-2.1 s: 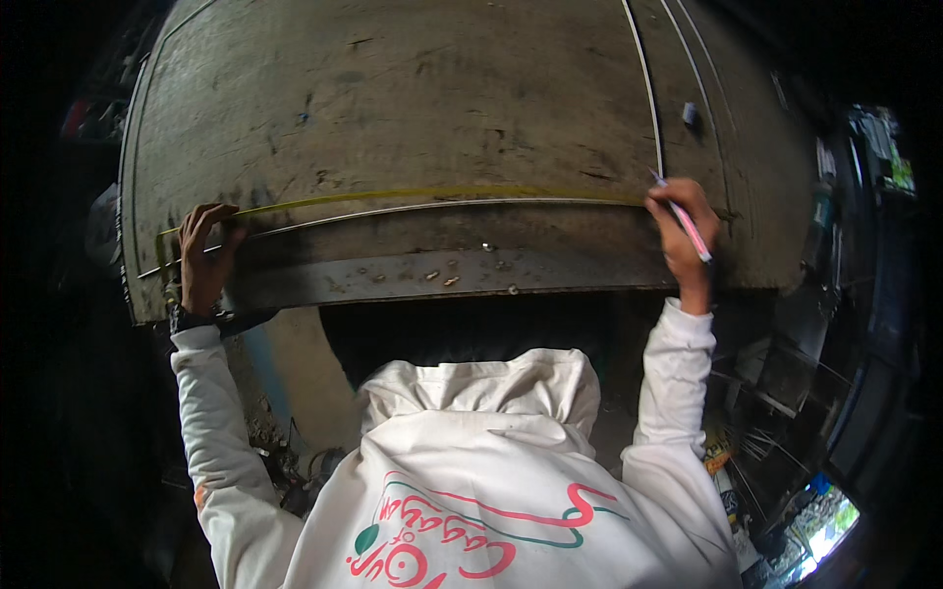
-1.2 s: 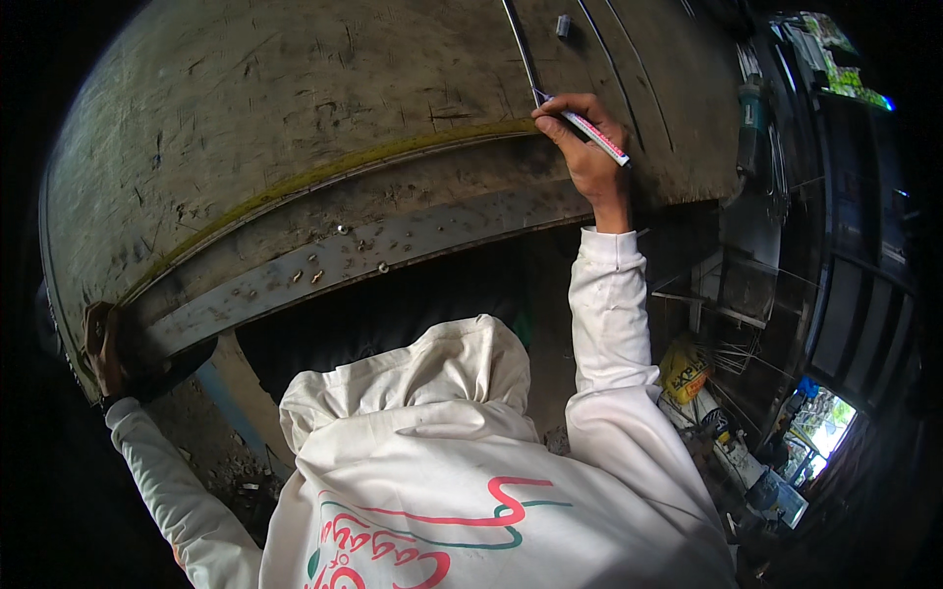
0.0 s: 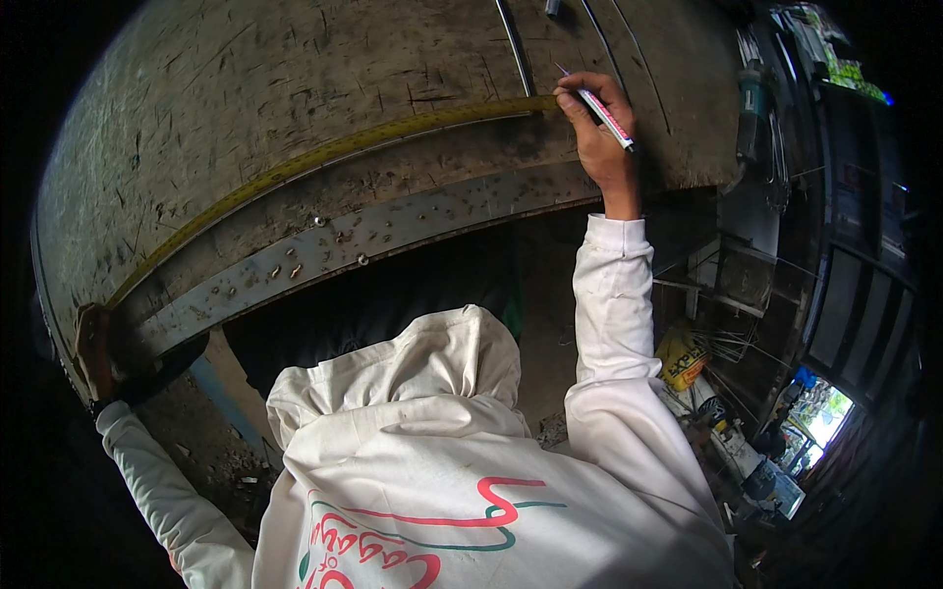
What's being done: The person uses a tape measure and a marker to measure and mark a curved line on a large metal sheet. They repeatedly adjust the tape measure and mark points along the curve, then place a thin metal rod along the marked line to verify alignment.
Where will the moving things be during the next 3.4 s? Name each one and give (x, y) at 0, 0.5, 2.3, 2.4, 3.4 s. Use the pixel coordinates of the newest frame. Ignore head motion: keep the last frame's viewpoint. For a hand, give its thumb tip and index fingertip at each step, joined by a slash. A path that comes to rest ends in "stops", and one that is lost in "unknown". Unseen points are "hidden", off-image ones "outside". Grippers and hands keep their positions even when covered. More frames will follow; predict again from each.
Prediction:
yellow tape measure: (302, 162) (296, 166) (219, 214) (218, 215) (298, 167)
white and pink marker: (601, 113) (584, 110) (632, 114) (632, 113) (591, 110)
right hand: (559, 95)/(563, 85) (541, 97)/(544, 84) (592, 95)/(592, 84) (594, 94)/(593, 83) (556, 93)/(557, 84)

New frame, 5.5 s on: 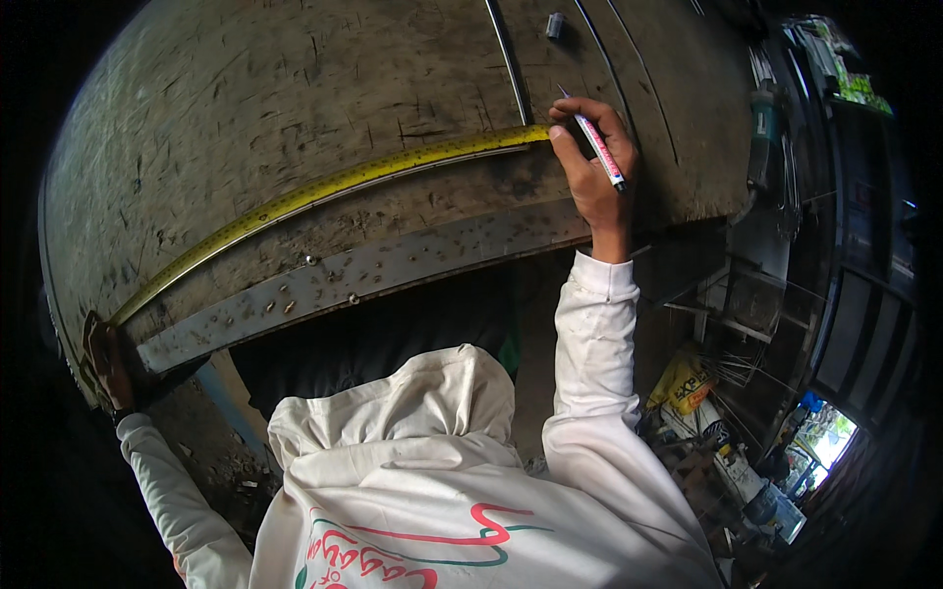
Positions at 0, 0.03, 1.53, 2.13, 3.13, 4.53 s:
yellow tape measure: (306, 194) (308, 194) (309, 188) (314, 188) (310, 188) (269, 213)
white and pink marker: (595, 144) (596, 145) (597, 139) (616, 133) (609, 139) (558, 142)
right hand: (557, 131)/(561, 107) (557, 131)/(561, 107) (555, 128)/(560, 102) (590, 109)/(584, 89) (577, 115)/(575, 94) (494, 147)/(531, 93)

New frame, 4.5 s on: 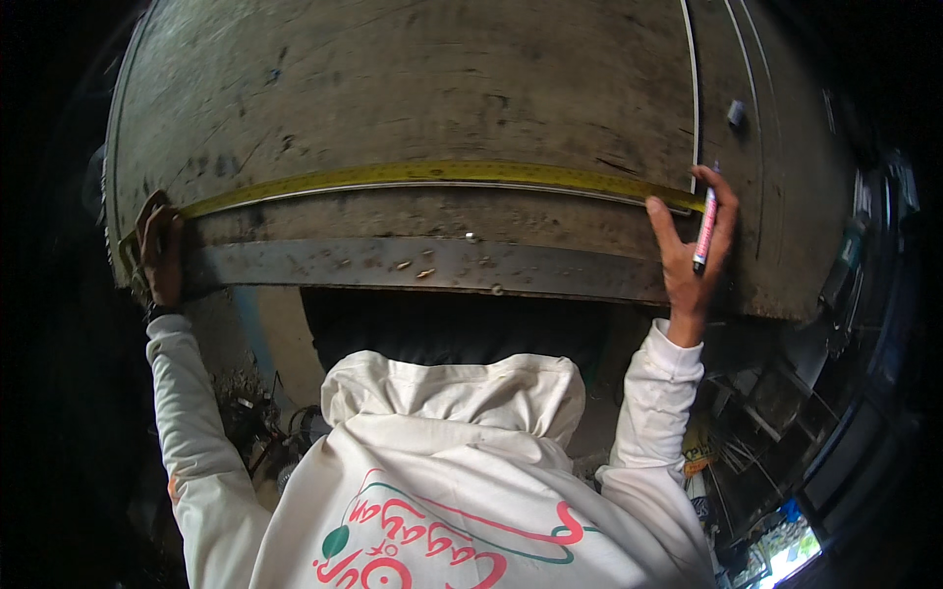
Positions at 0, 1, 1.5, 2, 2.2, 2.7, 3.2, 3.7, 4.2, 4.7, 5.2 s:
yellow tape measure: (420, 171) (353, 173) (376, 171) (398, 167) (403, 169) (430, 161) (425, 161) (425, 162) (426, 168) (342, 171) (282, 177)
white and pink marker: (707, 222) (553, 158) (589, 175) (712, 218) (743, 224) (786, 167) (772, 145) (778, 151) (786, 85) (704, 23) (704, 23)
marker cap: (735, 112) (735, 112) (735, 112) (735, 112) (735, 112) (735, 112) (735, 112) (735, 112) (748, 90) (729, 72) (692, 44)
left hand: (176, 219)/(171, 206) (186, 213)/(181, 201) (181, 216)/(177, 201) (182, 218)/(178, 205) (184, 216)/(179, 205) (188, 212)/(183, 200) (188, 211)/(183, 200) (189, 212)/(183, 201) (189, 214)/(183, 202) (193, 212)/(184, 200) (197, 206)/(188, 195)
right hand: (654, 202)/(701, 171) (532, 179)/(548, 107) (555, 189)/(594, 120) (677, 191)/(699, 159) (726, 182)/(723, 158) (767, 138)/(743, 142) (744, 125)/(741, 141) (757, 130)/(760, 128) (765, 69)/(770, 87) (730, 61)/(767, 67) (340, 177)/(355, 151)

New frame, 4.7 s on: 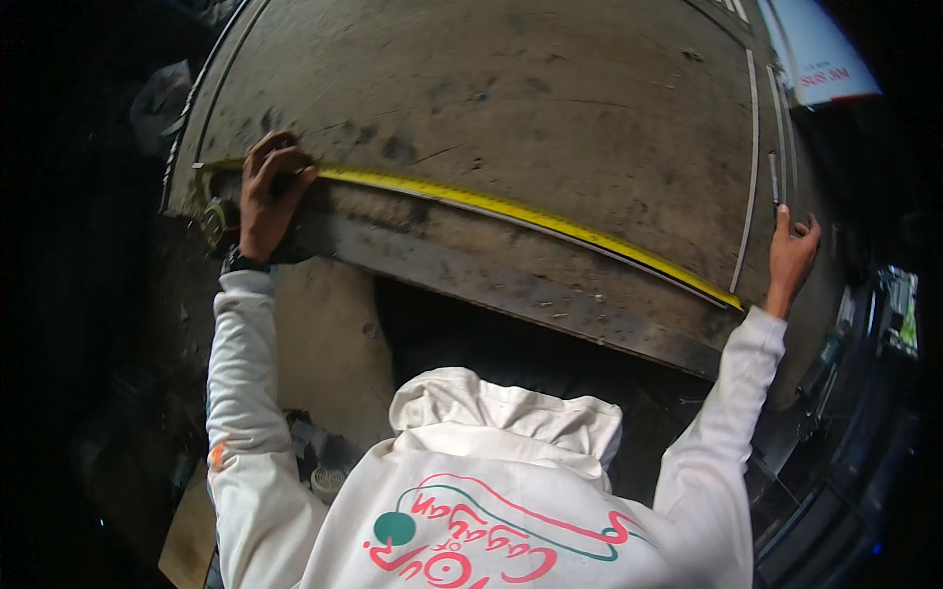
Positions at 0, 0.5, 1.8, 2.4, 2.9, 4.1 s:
yellow tape measure: (479, 202) (443, 186) (441, 188) (458, 184) (465, 170) (182, 229)
thin L-shaped metal rod: (553, 236) (553, 236) (553, 236) (553, 236) (485, 203) (501, 204)
left hand: (306, 172)/(303, 156) (318, 169)/(313, 153) (317, 180)/(319, 164) (347, 190)/(351, 170) (369, 182)/(368, 166) (199, 256)/(194, 238)
right hand: (776, 204)/(800, 210) (503, 212)/(525, 196) (497, 212)/(503, 204) (504, 203)/(509, 196) (481, 210)/(493, 205) (571, 233)/(578, 236)

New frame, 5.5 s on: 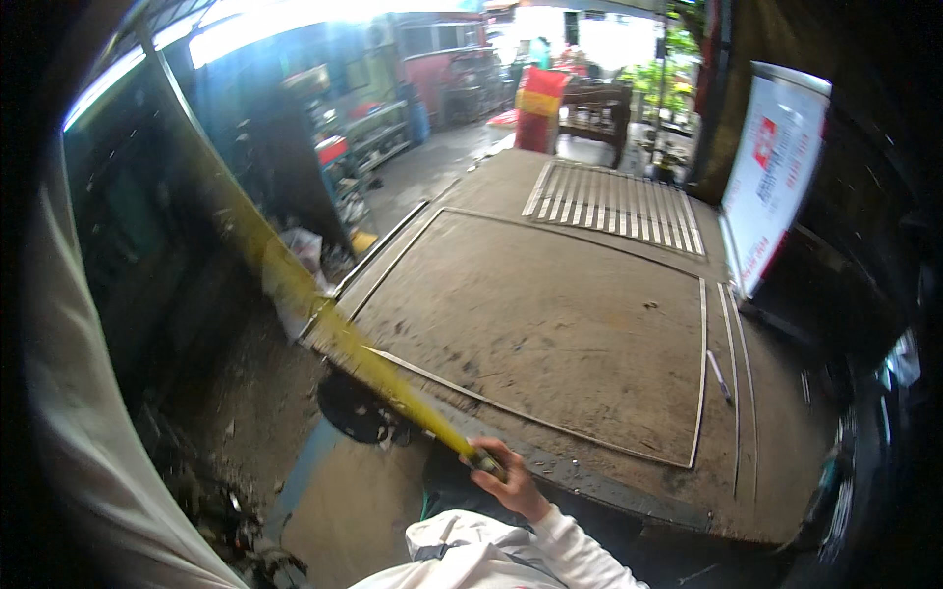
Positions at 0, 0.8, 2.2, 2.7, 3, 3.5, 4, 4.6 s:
yellow tape measure: (361, 361) (684, 422) (739, 474) stops
thin L-shaped metal rod: (545, 423) (545, 423) (549, 425) (524, 417) (525, 424) (543, 437) (519, 426) (506, 418)
left hand: (208, 61)/(236, 34) (650, 417)/(690, 414) (455, 397)/(455, 393) (459, 398)/(458, 394) (458, 401)/(457, 397) (456, 401)/(456, 398) (461, 403)/(459, 400) (463, 403)/(463, 398)
right hand: (470, 475)/(468, 445) (681, 459)/(684, 452) (600, 445)/(604, 447) (552, 426)/(554, 428) (510, 422)/(512, 425) (596, 462)/(604, 467) (527, 434)/(536, 442) (523, 432)/(541, 448)

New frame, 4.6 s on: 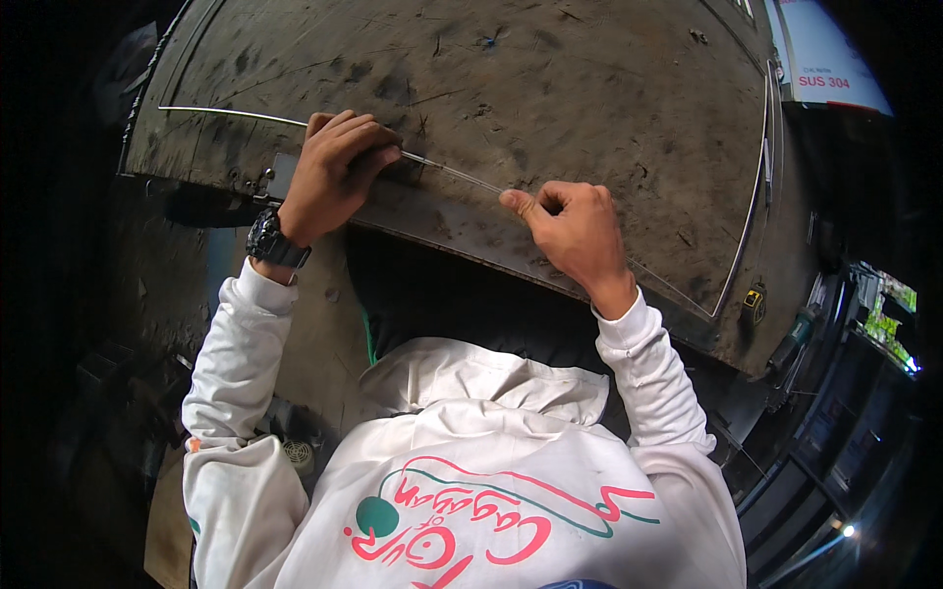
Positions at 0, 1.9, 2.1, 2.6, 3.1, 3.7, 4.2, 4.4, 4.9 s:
thin L-shaped metal rod: (486, 184) (614, 245) (595, 239) (614, 239) (640, 245) (643, 246) (626, 237) (602, 225) (575, 203)
left hand: (393, 155)/(390, 146) (356, 147)/(353, 143) (356, 149)/(353, 145) (352, 139)/(353, 133) (343, 137)/(345, 131) (344, 133)/(342, 128) (344, 134)/(344, 126) (344, 134)/(344, 126) (365, 132)/(362, 123)
right hand: (510, 200)/(537, 222) (619, 258)/(648, 292) (579, 238)/(610, 272) (616, 242)/(607, 236) (672, 271)/(680, 279) (672, 268)/(680, 279) (639, 248)/(656, 266) (563, 213)/(590, 234) (741, 292)/(769, 287)

